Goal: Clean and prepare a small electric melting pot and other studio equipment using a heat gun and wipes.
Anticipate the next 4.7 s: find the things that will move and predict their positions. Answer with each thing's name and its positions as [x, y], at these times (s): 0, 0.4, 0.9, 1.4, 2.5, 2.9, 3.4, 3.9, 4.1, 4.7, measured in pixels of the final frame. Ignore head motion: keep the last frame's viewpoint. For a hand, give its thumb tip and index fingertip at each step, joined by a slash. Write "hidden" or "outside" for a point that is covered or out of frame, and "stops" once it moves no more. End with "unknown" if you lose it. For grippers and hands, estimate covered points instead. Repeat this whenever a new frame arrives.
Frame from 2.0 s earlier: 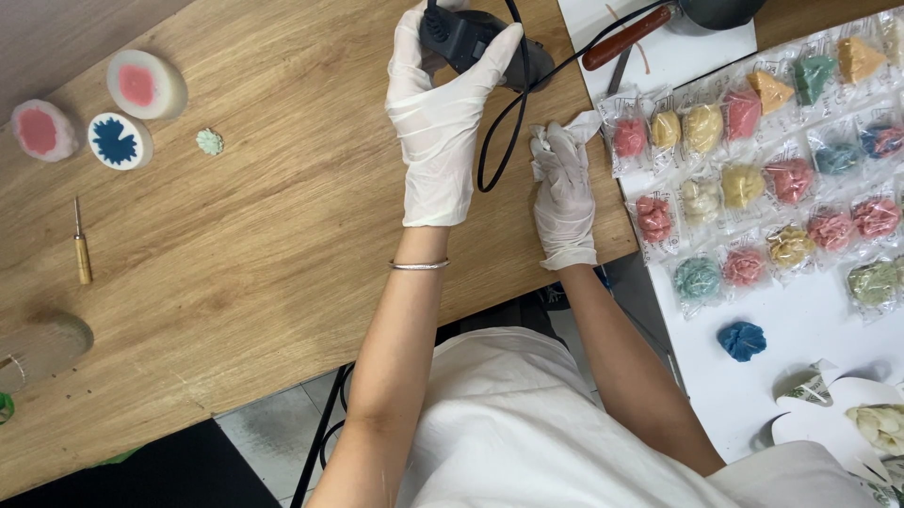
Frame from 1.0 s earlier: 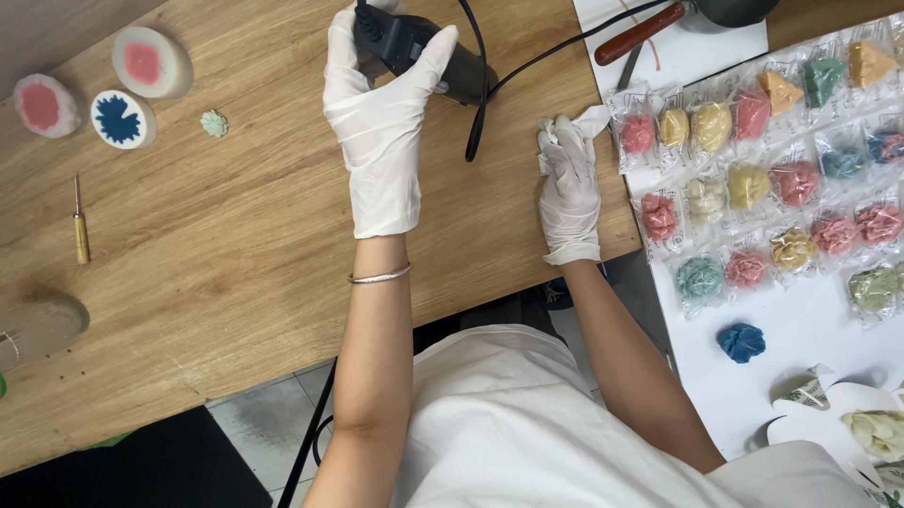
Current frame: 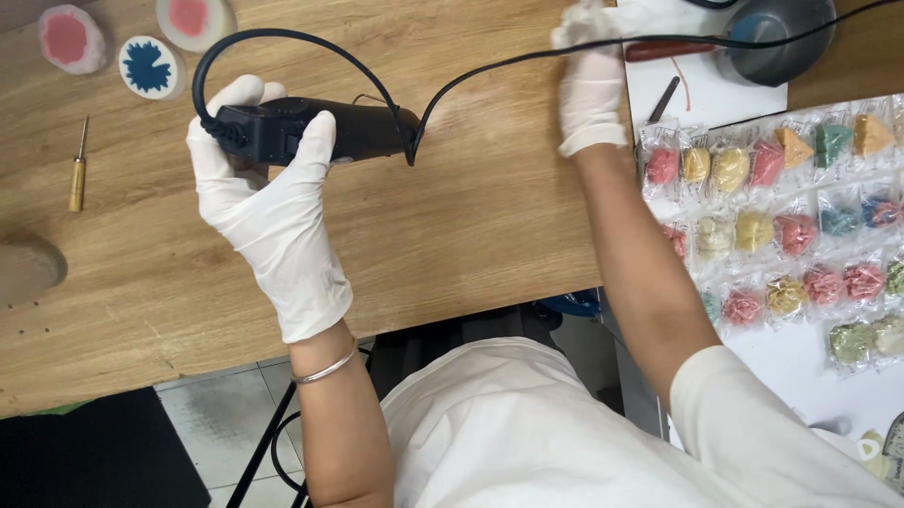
black corded heat gun: [322, 131] [365, 119] [449, 124] [476, 126] [561, 121] [589, 109] [584, 75] [583, 105] [532, 132] [353, 189]
crumpled white wipe: [582, 20] [593, 140] [622, 185] [622, 184] [625, 177] [629, 174] [626, 171] [629, 172] [607, 174] [537, 109]
left hand: [335, 121]/[258, 85] [385, 111]/[322, 75] [478, 121]/[429, 74] [498, 126]/[458, 85] [573, 128]/[535, 91] [597, 115]/[561, 80] [604, 82]/[566, 39] [608, 110]/[570, 58] [560, 134]/[520, 82] [374, 189]/[309, 153]
right hand: [567, 60]/[552, 43] [574, 154]/[568, 124] [610, 206]/[611, 185] [612, 205]/[612, 181] [614, 200]/[614, 176] [618, 199]/[619, 171] [620, 198]/[619, 175] [618, 199]/[618, 171] [596, 192]/[595, 173] [531, 113]/[528, 111]

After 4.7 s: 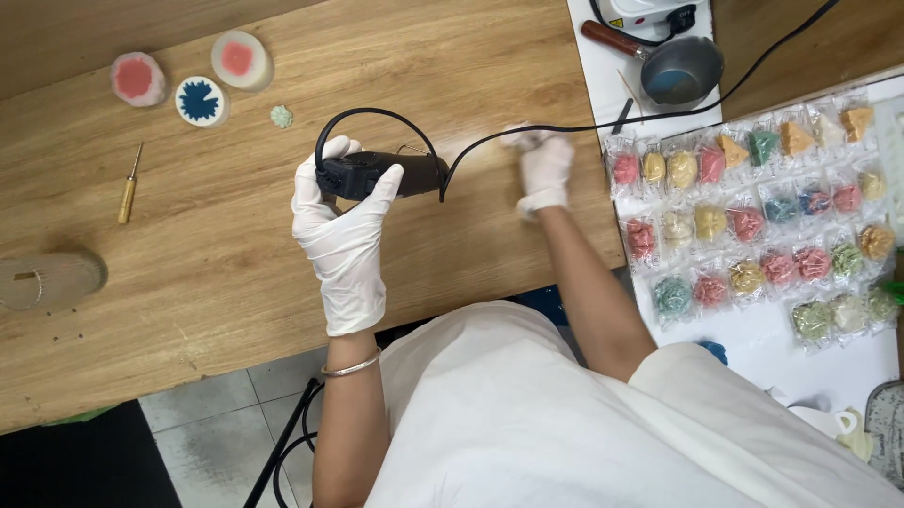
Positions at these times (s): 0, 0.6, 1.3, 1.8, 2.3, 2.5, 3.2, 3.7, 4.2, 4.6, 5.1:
black corded heat gun: [384, 174] [420, 161] [488, 186] [530, 199] [580, 199] [604, 199] [651, 195] [594, 174] [458, 235] [445, 252] [476, 246]
crumpled white wipe: [524, 137] [568, 202] [587, 226] [595, 230] [597, 236] [601, 236] [604, 236] [603, 196] [516, 172] [495, 183] [564, 184]
left hand: [401, 174]/[351, 144] [433, 154]/[392, 126] [499, 183]/[465, 159] [532, 196]/[500, 180] [585, 200]/[554, 183] [610, 202]/[578, 180] [661, 201]/[633, 172] [600, 174]/[570, 152] [454, 230]/[412, 231] [443, 249]/[399, 249] [480, 238]/[440, 234]
right hand: [519, 140]/[517, 138] [571, 209]/[575, 204] [593, 235]/[601, 227] [597, 235]/[604, 229] [602, 241]/[610, 234] [608, 241]/[613, 233] [620, 238]/[612, 232] [610, 185]/[596, 202] [524, 177]/[520, 178] [502, 177]/[499, 175] [568, 182]/[569, 181]

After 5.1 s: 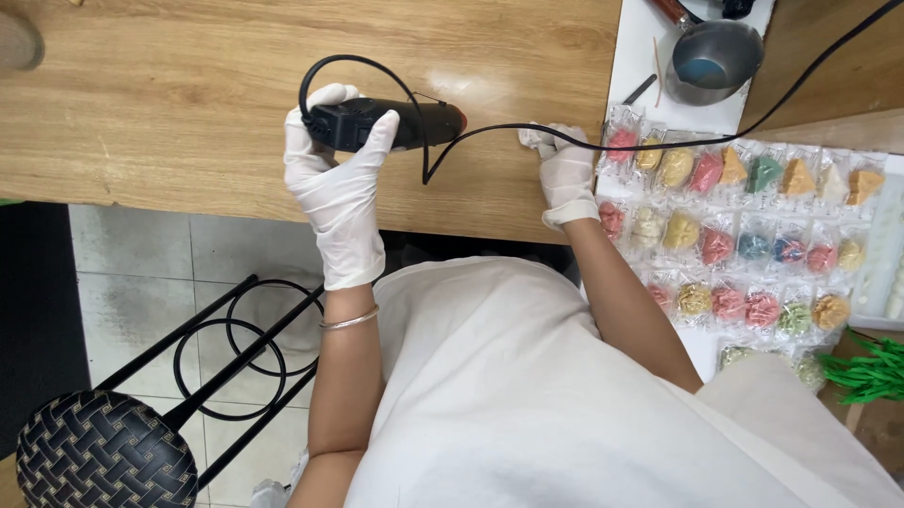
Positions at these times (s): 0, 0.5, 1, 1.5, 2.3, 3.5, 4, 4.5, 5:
black corded heat gun: [384, 124] [403, 126] [421, 140] [459, 136] [531, 128] [522, 148] [357, 155] [304, 166] [363, 151]
crumpled white wipe: [535, 137] [565, 178] [573, 180] [593, 186] [610, 189] [605, 194] [532, 125] [467, 66] [498, 157]
left hand: [392, 117]/[344, 92] [420, 118]/[377, 90] [436, 133]/[396, 103] [470, 128]/[436, 97] [552, 128]/[522, 88] [543, 151]/[513, 111] [375, 153]/[329, 123] [315, 162]/[257, 138] [372, 149]/[322, 121]
right hand: [540, 137]/[541, 136] [569, 186]/[571, 180] [577, 192]/[579, 185] [598, 198]/[602, 191] [616, 205]/[622, 200] [609, 210]/[612, 204] [539, 135]/[541, 130] [468, 88]/[469, 81] [520, 145]/[519, 146]

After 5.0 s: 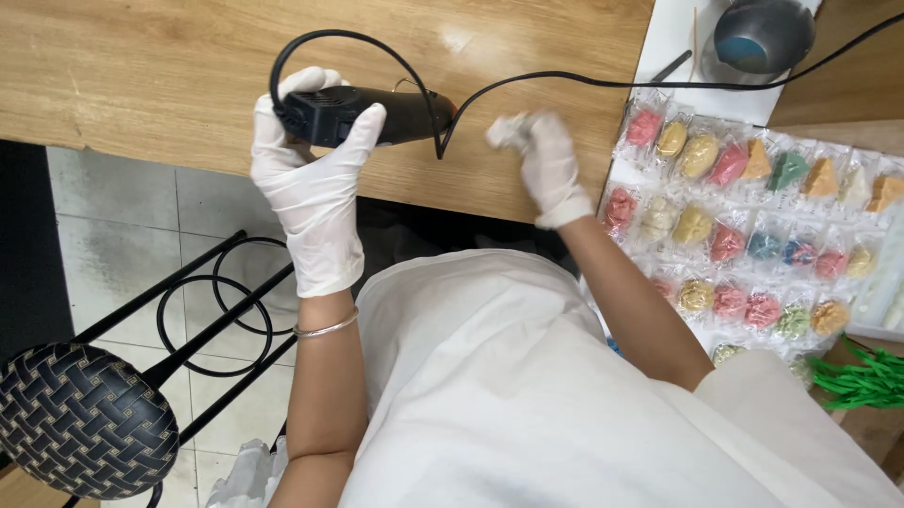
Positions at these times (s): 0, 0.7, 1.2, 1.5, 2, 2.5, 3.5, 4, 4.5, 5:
black corded heat gun: [367, 117] [528, 135] [584, 141] [581, 148] [515, 123] [408, 105] [299, 34] [308, 75] [362, 127] [426, 149]
crumpled white wipe: [507, 133] [611, 221] [644, 221] [657, 211] [625, 211] [584, 192] [446, 240] [447, 243] [487, 254] [519, 258]
left hand: [377, 115]/[322, 79] [547, 140]/[516, 100] [603, 143]/[575, 101] [597, 149]/[576, 106] [529, 127]/[512, 78] [417, 104]/[394, 55] [309, 35]/outside [319, 87]/[302, 31] [366, 138]/[347, 88] [432, 158]/[416, 111]
right hand: [531, 120]/[530, 121] [618, 234]/[622, 233] [652, 240]/[658, 235] [662, 228]/[668, 225] [628, 228]/[635, 227] [587, 204]/[592, 203] [441, 249]/[445, 251] [441, 255]/[445, 253] [484, 268]/[485, 268] [518, 270]/[521, 272]

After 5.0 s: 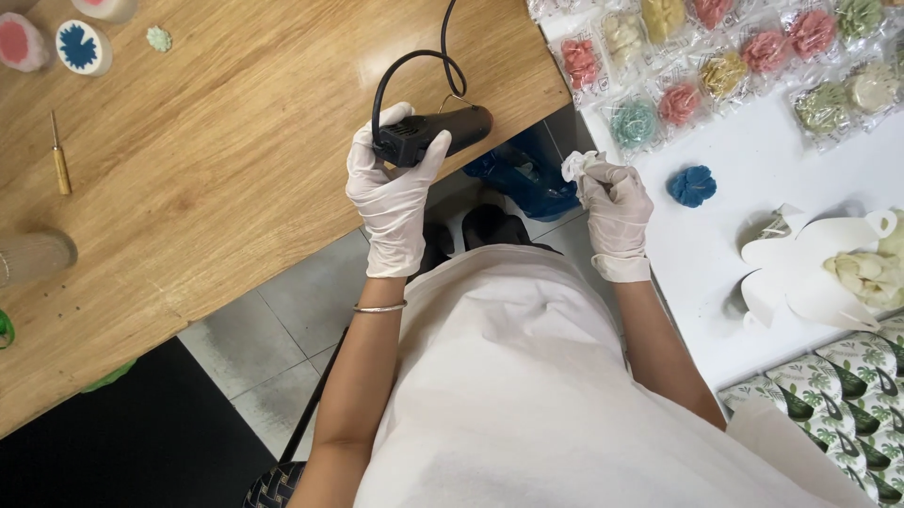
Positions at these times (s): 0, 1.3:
black corded heat gun: [434, 135] [247, 175]
crumpled white wipe: [579, 167] [397, 155]
left hand: [444, 139]/[405, 112] [247, 183]/[182, 177]
right hand: [585, 177]/[588, 177] [432, 136]/[423, 133]

